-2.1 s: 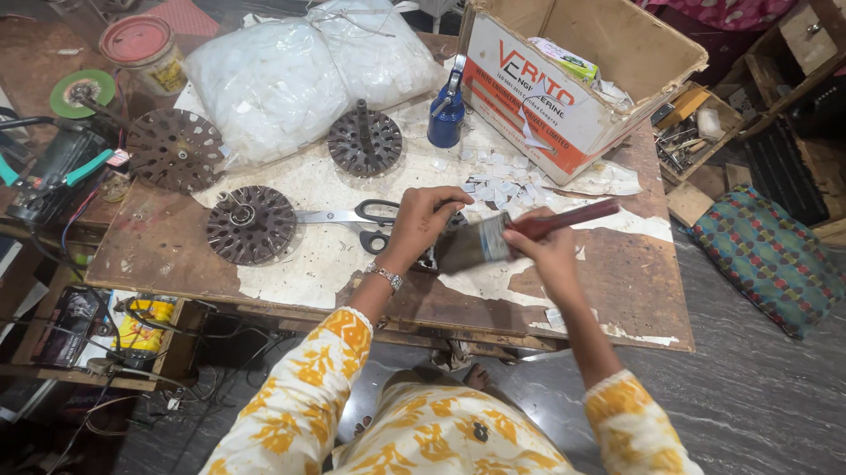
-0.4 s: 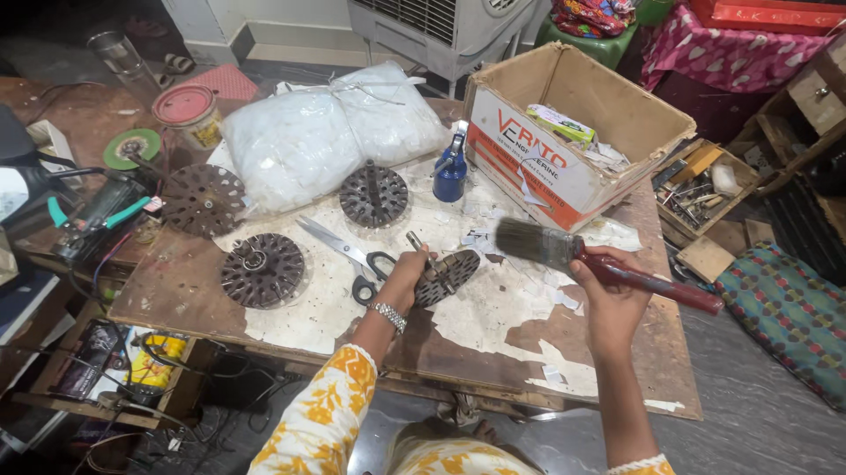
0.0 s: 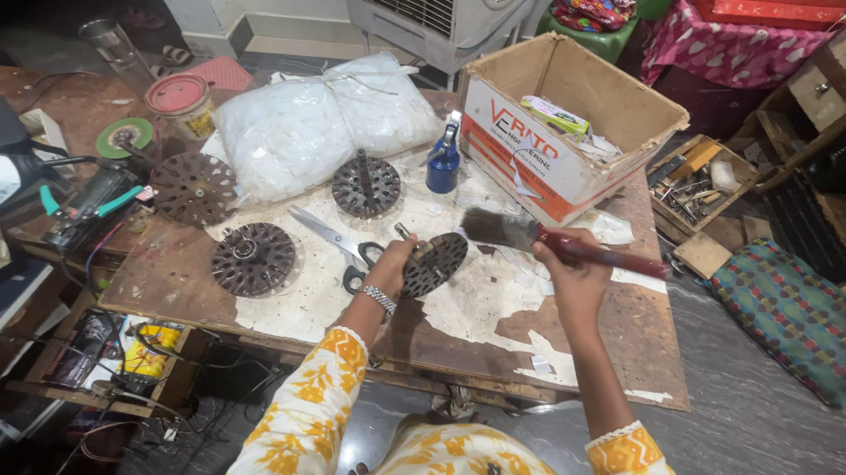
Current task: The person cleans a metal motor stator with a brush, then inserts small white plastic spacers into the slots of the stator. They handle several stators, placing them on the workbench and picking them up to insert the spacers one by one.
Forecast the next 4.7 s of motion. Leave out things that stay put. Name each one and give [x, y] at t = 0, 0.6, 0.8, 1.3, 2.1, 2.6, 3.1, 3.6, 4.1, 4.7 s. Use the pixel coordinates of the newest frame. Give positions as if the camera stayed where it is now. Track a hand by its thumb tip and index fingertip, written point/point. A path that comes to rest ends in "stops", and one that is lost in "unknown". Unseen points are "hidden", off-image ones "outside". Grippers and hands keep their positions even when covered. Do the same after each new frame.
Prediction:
paintbrush with dark red handle: [555, 243] [541, 246] [567, 233] [571, 219] [528, 272] [641, 281] [589, 274] stops
dark metal stator with shaft: [434, 264] [429, 266] [438, 267] [436, 266] [428, 274] [412, 237] [403, 236] stops
rusty brown stator with shaft: [193, 189] [193, 189] [193, 189] [193, 189] [193, 189] [193, 189] [193, 189] [193, 189] [193, 189] [215, 193]
left hand: [420, 223]/[434, 237] [418, 224]/[433, 238] [421, 225]/[433, 240] [418, 226]/[430, 242] [399, 243]/[415, 252] [407, 210]/[398, 216] [401, 233]/[389, 221] [297, 273]/[282, 253] [203, 232]/[186, 214] [204, 202]/[189, 187]
right hand: [532, 250]/[546, 240] [531, 245]/[542, 236] [547, 234]/[555, 225] [553, 222]/[561, 214] [515, 281]/[523, 271] [644, 265]/[637, 263] [596, 288]/[577, 291] [482, 302]/[476, 297] [369, 295]/[370, 289] [349, 307]/[351, 300]

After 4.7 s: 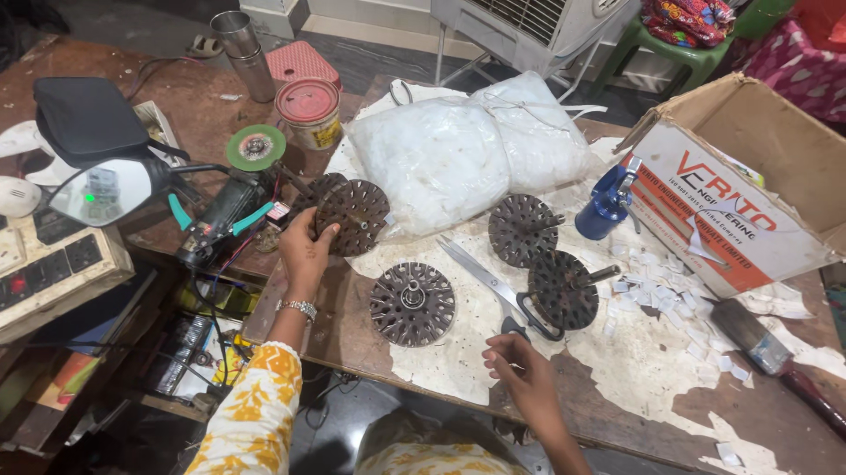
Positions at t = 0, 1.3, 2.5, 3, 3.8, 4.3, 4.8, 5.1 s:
rusty brown stator with shaft: [352, 218] [373, 233] [402, 244] [403, 242] [399, 254] stops
left hand: [337, 226]/[321, 207] [363, 229]/[344, 219] [396, 280]/[403, 249] [395, 279]/[403, 246] [370, 273]/[370, 258] [318, 295]/[321, 276] [232, 284]/[248, 279] [244, 269]/[268, 260]
right hand: [491, 355]/[489, 346] [492, 377]/[491, 370] [473, 357]/[470, 351] [472, 346]/[468, 341] [477, 347]/[471, 336] [412, 343]/[408, 341] [253, 333]/[250, 298] [217, 302]/[206, 264]

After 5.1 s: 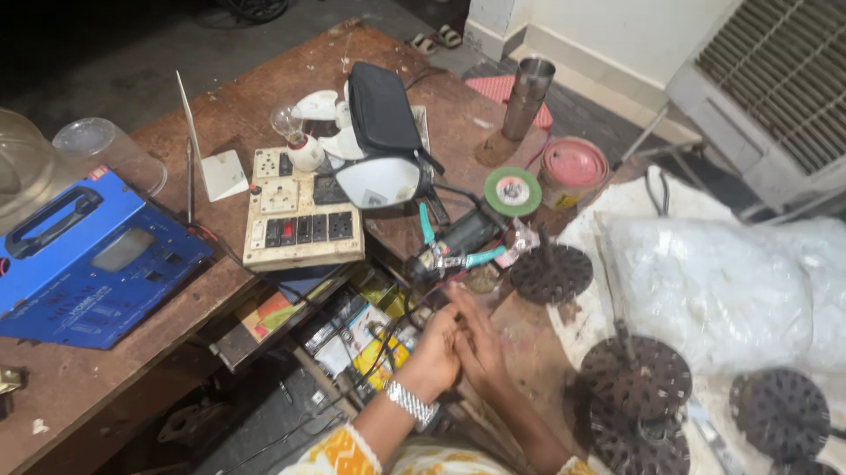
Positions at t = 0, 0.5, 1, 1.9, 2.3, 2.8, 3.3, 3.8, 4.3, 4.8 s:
black rear-view mirror with stalk: [382, 182] [382, 182] [382, 182] [390, 181] [392, 191] [406, 186] [441, 172] [468, 164] [527, 142] [780, 235]
left hand: [453, 297]/[472, 296] [413, 277]/[407, 269] [424, 290]/[415, 277] [373, 219]/[375, 165] [370, 215]/[365, 165] [378, 198]/[376, 169] [397, 158]/[411, 149] [443, 139]/[464, 129] [461, 126]/[475, 74] [447, 204]/[451, 173]
right hand: [444, 332]/[446, 291] [489, 295]/[480, 254] [465, 298]/[465, 279] [444, 337]/[451, 330] [447, 334]/[451, 328] [448, 336]/[451, 330] [448, 336]/[452, 330] [505, 252]/[538, 219] [570, 214]/[570, 205] [748, 261]/[769, 267]

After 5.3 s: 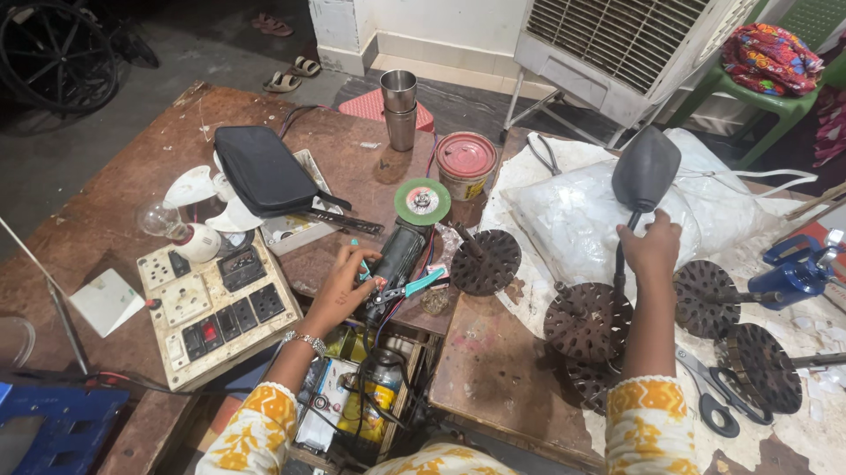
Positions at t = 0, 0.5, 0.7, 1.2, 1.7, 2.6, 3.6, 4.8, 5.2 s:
teal-handled wire stripper: [386, 293] [386, 293] [386, 293] [386, 293] [386, 293] [377, 285] [371, 235] [350, 245] [350, 245]
left hand: [381, 282]/[378, 257] [374, 308]/[367, 282] [354, 323]/[344, 295] [302, 343]/[294, 319] [240, 344]/[231, 321] [239, 389]/[216, 363] outside outside [38, 468]/outside
right hand: [618, 223]/[660, 204] [440, 277]/[446, 251] [413, 335]/[415, 315] [419, 345]/[420, 335] [400, 337]/[399, 328] [367, 299]/[363, 276] [352, 254]/[345, 238] [54, 419]/[13, 388] [42, 424]/[10, 383]

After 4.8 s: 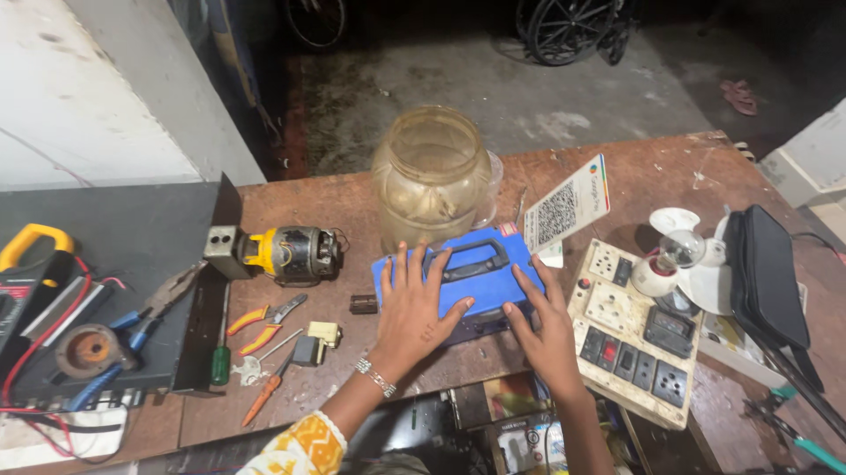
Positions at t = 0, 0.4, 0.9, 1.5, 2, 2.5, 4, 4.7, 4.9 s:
slim orange-handled tool: [268, 389] [268, 389] [268, 389] [268, 389] [268, 389] [268, 389] [266, 392] [296, 368] [302, 370]
left hand: [471, 302]/[444, 248] [475, 323]/[457, 250] [456, 342]/[467, 269] [462, 337]/[469, 263] [468, 341]/[473, 263] [480, 339]/[478, 256] stops
right hand: [509, 307]/[516, 269] [503, 303]/[524, 268] [488, 341]/[522, 313] [491, 339]/[528, 312] [452, 366]/[456, 354] [252, 378]/[250, 345] [303, 348]/[299, 343] [316, 363]/[318, 354] [314, 368]/[320, 349]

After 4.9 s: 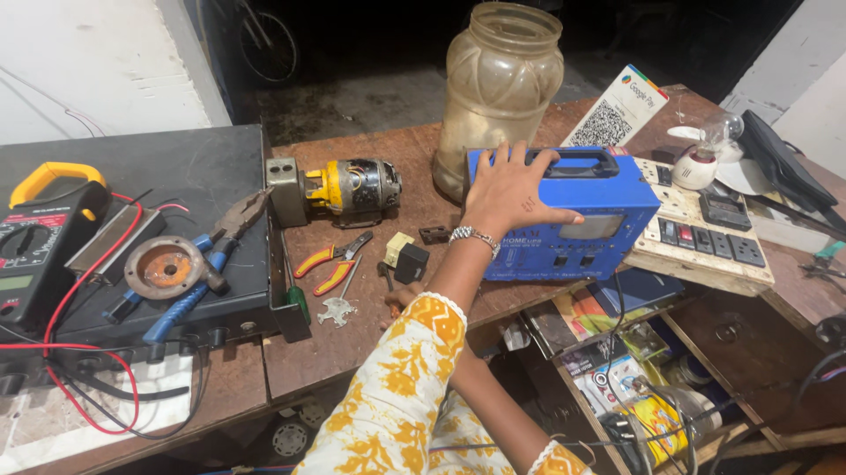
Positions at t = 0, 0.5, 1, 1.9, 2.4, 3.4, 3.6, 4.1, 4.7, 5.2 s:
slim orange-handled tool: [393, 297] [380, 295] [482, 328] [531, 341] [611, 351] outside stops
black power cord: hidden hidden [807, 385] [807, 385] [807, 385] [807, 385] [807, 385] [790, 415] [816, 424] [798, 383]
left hand: [579, 226]/[555, 156] [577, 226]/[553, 154] [573, 226]/[550, 154] [561, 226]/[542, 150] [550, 240]/[535, 168] [590, 198]/[582, 179] [641, 287]/[635, 273] [687, 457]/[669, 445] outside [824, 329]/[832, 355]
right hand: [385, 318]/[387, 298] [392, 326]/[384, 308] [475, 337]/[473, 315] [519, 358]/[523, 335] [589, 375]/[586, 362] outside [797, 387]/[812, 372] [749, 427]/[760, 420] outside/[821, 369] outside/[730, 473]

